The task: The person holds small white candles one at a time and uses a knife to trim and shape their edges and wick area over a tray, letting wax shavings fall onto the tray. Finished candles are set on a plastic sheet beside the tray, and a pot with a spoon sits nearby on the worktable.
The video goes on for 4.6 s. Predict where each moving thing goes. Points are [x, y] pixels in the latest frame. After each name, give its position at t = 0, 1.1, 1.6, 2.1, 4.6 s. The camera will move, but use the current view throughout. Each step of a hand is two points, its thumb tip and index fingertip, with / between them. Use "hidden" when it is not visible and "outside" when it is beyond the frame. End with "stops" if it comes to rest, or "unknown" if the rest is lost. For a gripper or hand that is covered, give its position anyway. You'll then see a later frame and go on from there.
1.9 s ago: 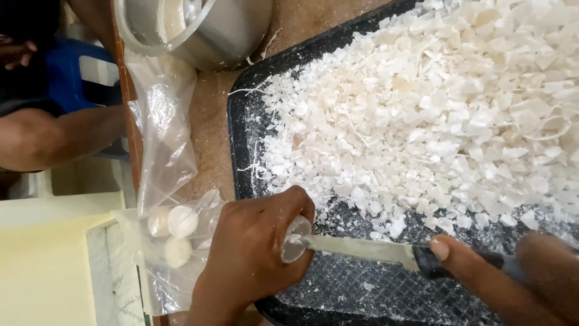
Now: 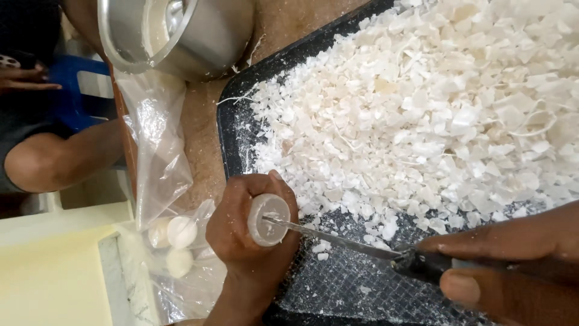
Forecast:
small white candle: [268, 219] [275, 224] [297, 226] [286, 234] [286, 223]
knife with black and blue handle: [389, 255] hidden hidden hidden [412, 267]
left hand: [285, 177]/[273, 189] [290, 202]/[280, 204] [290, 208]/[291, 202] [308, 207]/[291, 211] [311, 210]/[292, 207]

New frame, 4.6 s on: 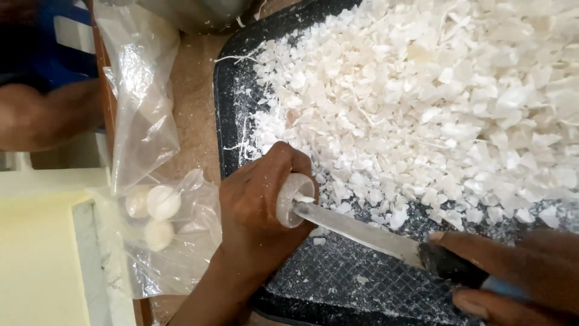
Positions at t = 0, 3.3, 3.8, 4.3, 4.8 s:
small white candle: [294, 199] [295, 202] [278, 190] [295, 224] [283, 193]
knife with black and blue handle: [412, 253] [408, 229] [392, 229] [406, 229] [396, 224]
left hand: [321, 187]/[303, 181] [300, 189]/[296, 173] [304, 161]/[285, 160] [313, 229]/[309, 204] [317, 170]/[296, 171]
right hand: [453, 301]/[435, 263] [488, 254]/[471, 219] [438, 261]/[429, 233] [492, 258]/[451, 218] [447, 265]/[423, 219]

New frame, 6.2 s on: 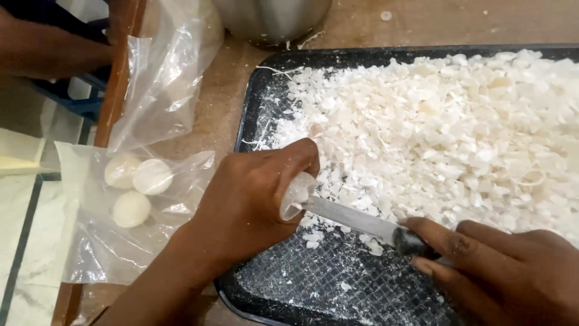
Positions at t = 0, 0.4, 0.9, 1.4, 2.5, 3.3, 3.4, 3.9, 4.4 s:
small white candle: [297, 195] [294, 169] [306, 199] [300, 186] [302, 208] [304, 178] [302, 179] [312, 184] [306, 183]
knife with black and blue handle: [387, 232] [383, 240] [428, 228] [403, 238] [415, 236] [383, 245] [378, 257] [423, 222] [405, 250]
left hand: [305, 201]/[308, 173] [319, 162]/[298, 148] [307, 203]/[312, 172] [319, 188]/[308, 162] [314, 226]/[322, 193] [326, 168]/[312, 153] [325, 161]/[308, 146] [325, 202]/[317, 165] [325, 180]/[310, 163]
right hand: [427, 274]/[411, 222] [432, 278]/[424, 257] [464, 258]/[446, 219] [439, 273]/[431, 235] [478, 276]/[447, 226] [420, 286]/[420, 255] [417, 284]/[420, 274] [448, 257]/[437, 218] [457, 274]/[440, 249]

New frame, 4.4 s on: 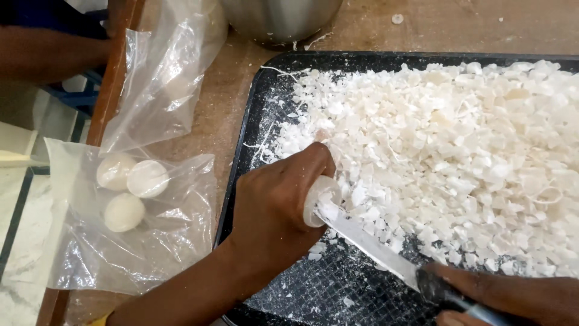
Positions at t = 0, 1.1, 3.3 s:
small white candle: [321, 201] [308, 180] [330, 162]
knife with black and blue handle: [410, 273] [460, 200] [437, 228]
left hand: [341, 199]/[328, 181] [337, 188]/[309, 133] [323, 162]/[341, 143]
right hand: [464, 303]/[446, 276] [551, 240]/[550, 205] [513, 274]/[503, 235]

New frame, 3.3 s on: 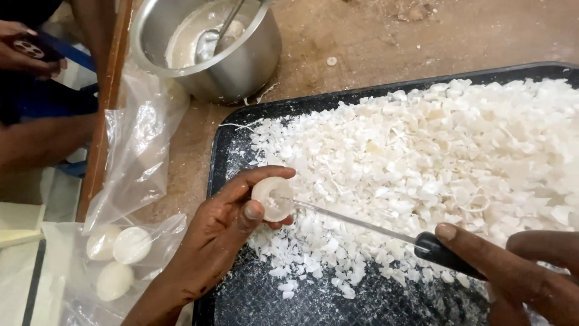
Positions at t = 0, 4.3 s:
small white candle: [273, 198] [289, 252]
knife with black and blue handle: [405, 239] [387, 297]
left hand: [260, 201]/[286, 178] [284, 209]/[296, 247]
right hand: [482, 273]/[461, 238] outside/[439, 297]

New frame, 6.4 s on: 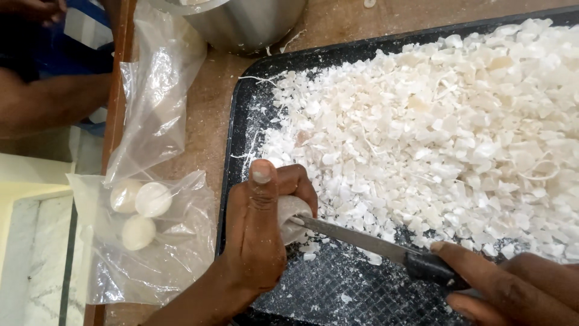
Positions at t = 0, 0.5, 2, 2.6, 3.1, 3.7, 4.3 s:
small white candle: [292, 219] [276, 214] [279, 209] [281, 198] [270, 186] [280, 193] [296, 192]
knife with black and blue handle: [398, 254] [378, 270] [390, 264] [404, 252] [429, 250] [445, 238] [467, 244]
left hand: [252, 165]/[304, 226] [209, 178]/[296, 208] [231, 152]/[301, 192] [237, 154]/[296, 182] [236, 130]/[280, 196] [263, 158]/[295, 200] [315, 221]/[307, 164]
right hand: [460, 299]/[444, 251] [438, 303]/[426, 276] [452, 303]/[439, 267] [469, 291]/[460, 267] [480, 286]/[470, 235] [505, 281]/[498, 227] [514, 268]/[506, 216]

